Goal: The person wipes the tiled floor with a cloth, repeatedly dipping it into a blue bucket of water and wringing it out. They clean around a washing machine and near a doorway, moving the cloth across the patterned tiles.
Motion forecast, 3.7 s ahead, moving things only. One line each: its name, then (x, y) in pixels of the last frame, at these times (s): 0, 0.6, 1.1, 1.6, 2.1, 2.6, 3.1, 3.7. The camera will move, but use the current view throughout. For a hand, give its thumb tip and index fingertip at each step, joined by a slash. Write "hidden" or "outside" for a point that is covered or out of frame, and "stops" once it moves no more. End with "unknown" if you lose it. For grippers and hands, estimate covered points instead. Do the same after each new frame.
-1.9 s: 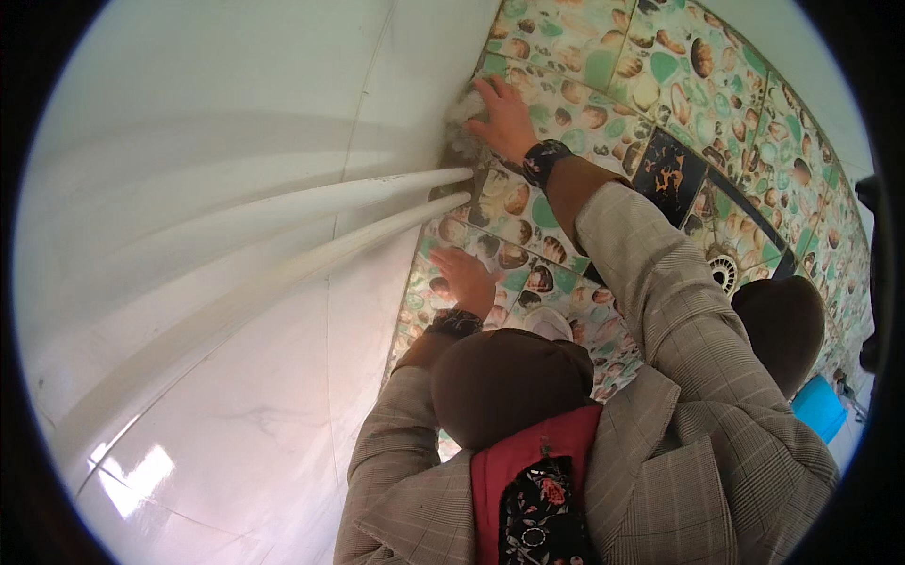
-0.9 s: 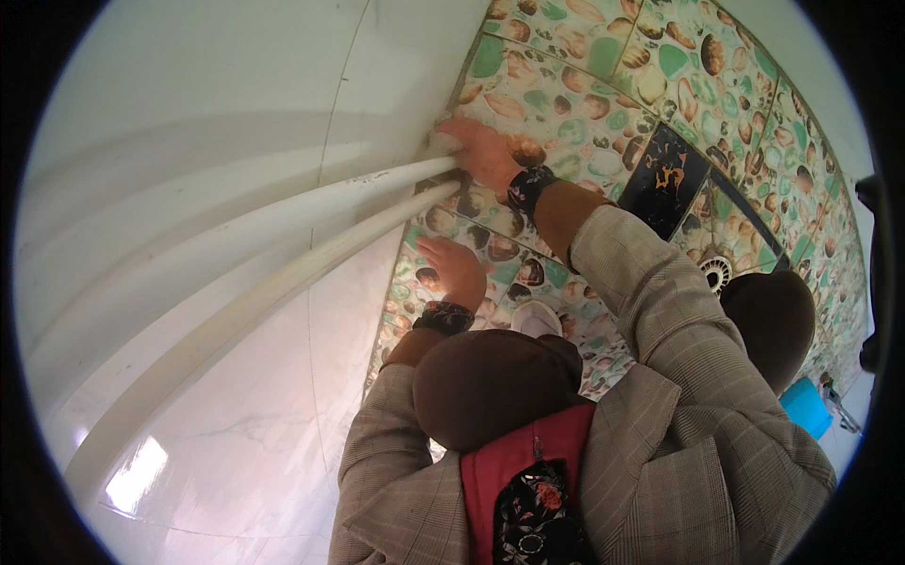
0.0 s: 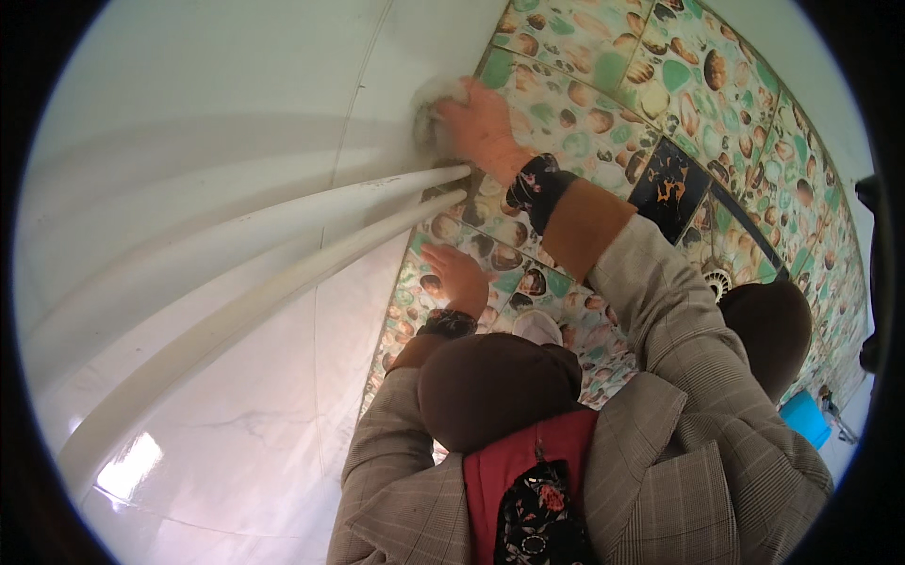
gray cleaning cloth: (436, 119) (419, 87) (394, 55) (395, 30) (424, 41) (416, 39) (409, 53) (390, 34)
right hand: (446, 112)/(451, 100) (398, 76)/(412, 60) (394, 29)/(402, 13) (389, 24)/outside (389, 13)/(414, 3) (385, 17)/outside (385, 16)/(408, 3) outside

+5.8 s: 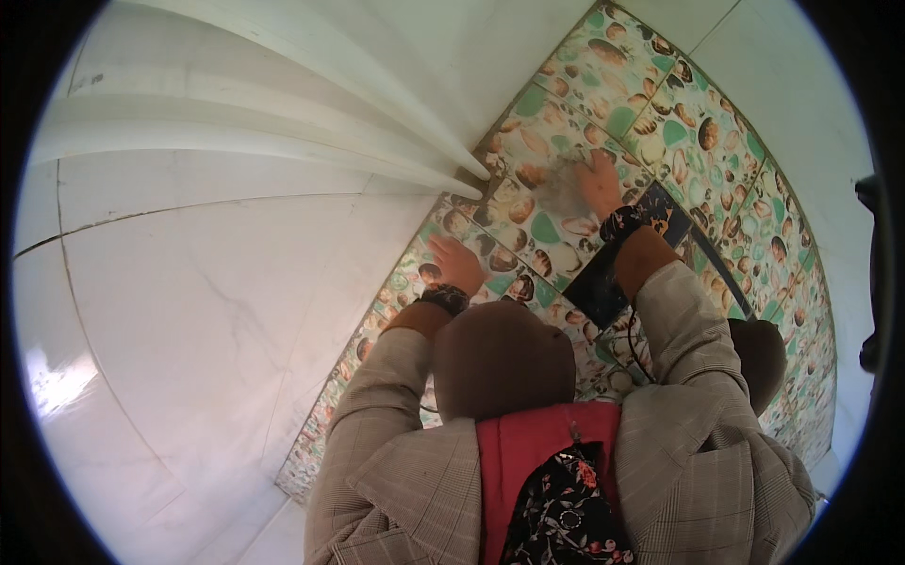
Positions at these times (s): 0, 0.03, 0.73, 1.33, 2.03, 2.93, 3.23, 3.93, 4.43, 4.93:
gray cleaning cloth: (566, 188) (569, 189) (355, 105) (501, 195) (448, 163) (414, 285) (380, 317) (456, 219) (448, 220) (520, 130)
left hand: (477, 261)/(446, 244) (476, 263)/(447, 243) (417, 178)/(417, 170) (456, 245)/(447, 236) (467, 171)/(436, 156) (413, 297)/(407, 271) (398, 308)/(381, 305) (457, 234)/(442, 203) (455, 258)/(465, 225) (526, 159)/(529, 126)
right hand: (576, 164)/(587, 154) (580, 169)/(590, 159) (368, 126)/(377, 47) (493, 205)/(500, 181) (601, 244)/(589, 233) (700, 257)/(685, 245) (701, 263)/(687, 250) (726, 244)/(709, 230) (723, 262)/(708, 250) (736, 284)/(723, 268)

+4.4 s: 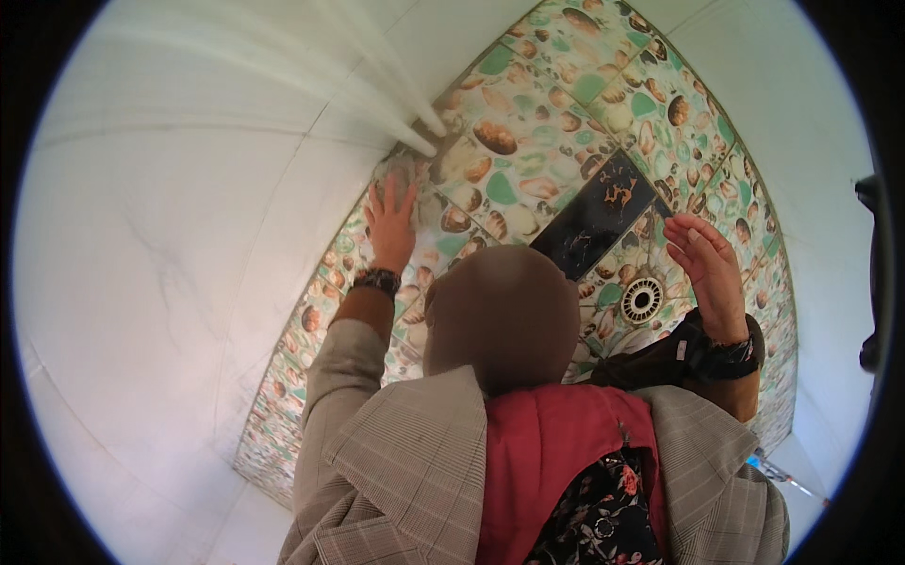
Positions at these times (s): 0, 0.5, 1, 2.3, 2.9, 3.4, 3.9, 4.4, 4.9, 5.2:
gray cleaning cloth: (399, 179) (482, 90) (538, 214) (564, 275) (547, 230) (343, 266) (457, 167) (324, 307) (457, 167) (439, 153)
left hand: (405, 220)/(417, 184) (485, 120)/(492, 86) (526, 227)/(549, 213) (550, 277)/(574, 279) (533, 249)/(555, 235) (363, 277)/(345, 259) (475, 206)/(471, 181) (337, 298)/(313, 303) (461, 210)/(475, 178) (432, 161)/(438, 144)
right hand: (695, 229)/(678, 217) (709, 253)/(695, 235) (710, 257)/(694, 238) unknown

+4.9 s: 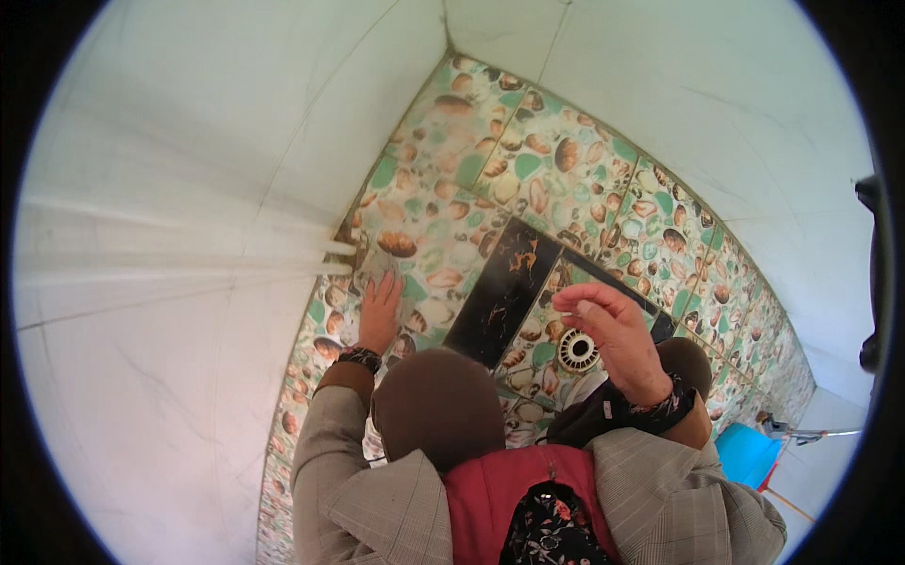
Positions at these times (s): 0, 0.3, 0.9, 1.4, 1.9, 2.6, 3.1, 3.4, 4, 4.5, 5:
gray cleaning cloth: (379, 274) (348, 269) (391, 169) (552, 179) (435, 104) (540, 268) (530, 238) (557, 293) (731, 478) (756, 498) (762, 482)
left hand: (392, 311)/(396, 280) (349, 278)/(353, 260) (397, 185)/(392, 159) (575, 206)/(583, 186) (461, 120)/(453, 96) (545, 268)/(565, 267) (570, 188)/(577, 208) (657, 216)/(640, 255) (818, 460)/(795, 451) (835, 450)/(822, 445) (778, 466)/(774, 455)
right hand: (583, 305)/(565, 295) (589, 278)/(569, 272) (666, 259)/(653, 250) (690, 269)/(679, 259) (675, 260)/(665, 249) (702, 275)/(692, 262) (695, 317)/(684, 300) (715, 374)/(685, 337) unknown

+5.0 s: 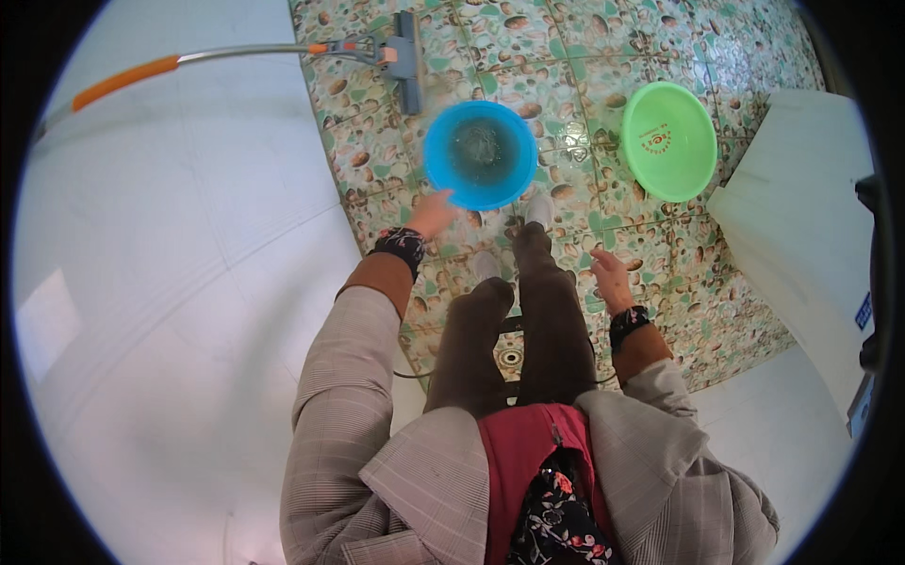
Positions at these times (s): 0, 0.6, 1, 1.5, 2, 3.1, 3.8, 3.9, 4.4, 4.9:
gray cleaning cloth: (479, 144) (476, 139) (478, 147) (483, 158) (482, 178) (472, 165) (477, 149) (478, 143) (417, 186) (469, 149)
left hand: (457, 212)/(449, 191) (487, 164)/(480, 148) (469, 153)/(464, 154) (479, 185)/(477, 186) (448, 182)/(462, 180) (481, 168)/(484, 162) (496, 181)/(487, 167) (490, 176)/(478, 164) (453, 179)/(471, 157) (495, 175)/(479, 170)
right hand: (592, 263)/(591, 252) (593, 298)/(591, 294) (591, 269)/(587, 263) (581, 260)/(580, 252) (493, 190)/(490, 163) (496, 150)/(496, 150) (475, 148)/(493, 139) (475, 145)/(490, 141) (462, 127)/(446, 104) (476, 143)/(481, 134)

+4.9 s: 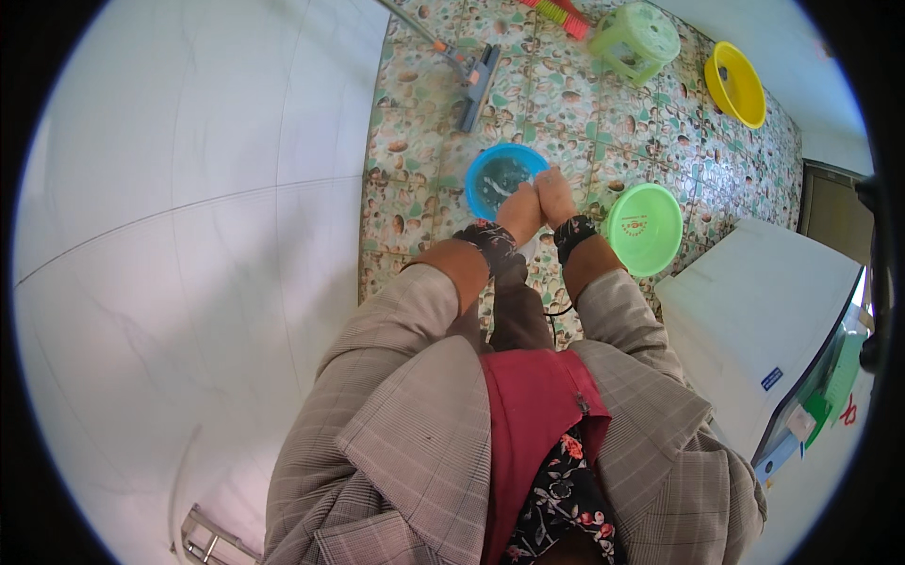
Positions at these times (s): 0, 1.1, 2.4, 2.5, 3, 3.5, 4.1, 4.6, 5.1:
gray cleaning cloth: (534, 184) (549, 180) (508, 170) (509, 172) (552, 238) (629, 386) (640, 465) (640, 482) (643, 490)
left hand: (544, 208)/(532, 200) (567, 212)/(561, 192) (521, 202)/(517, 195) (524, 206)/(523, 199) (554, 228)/(556, 233) (627, 307)/(620, 308) (651, 453)/(638, 453) (651, 485)/(638, 481) (653, 486)/(647, 485)
right hand: (529, 180)/(534, 175) (563, 149)/(562, 148) (512, 159)/(517, 167) (512, 152)/(517, 158) (581, 248)/(581, 244) (635, 441)/(631, 438) (630, 480)/(625, 477) (636, 493)/(641, 482) (641, 497)/(643, 490)

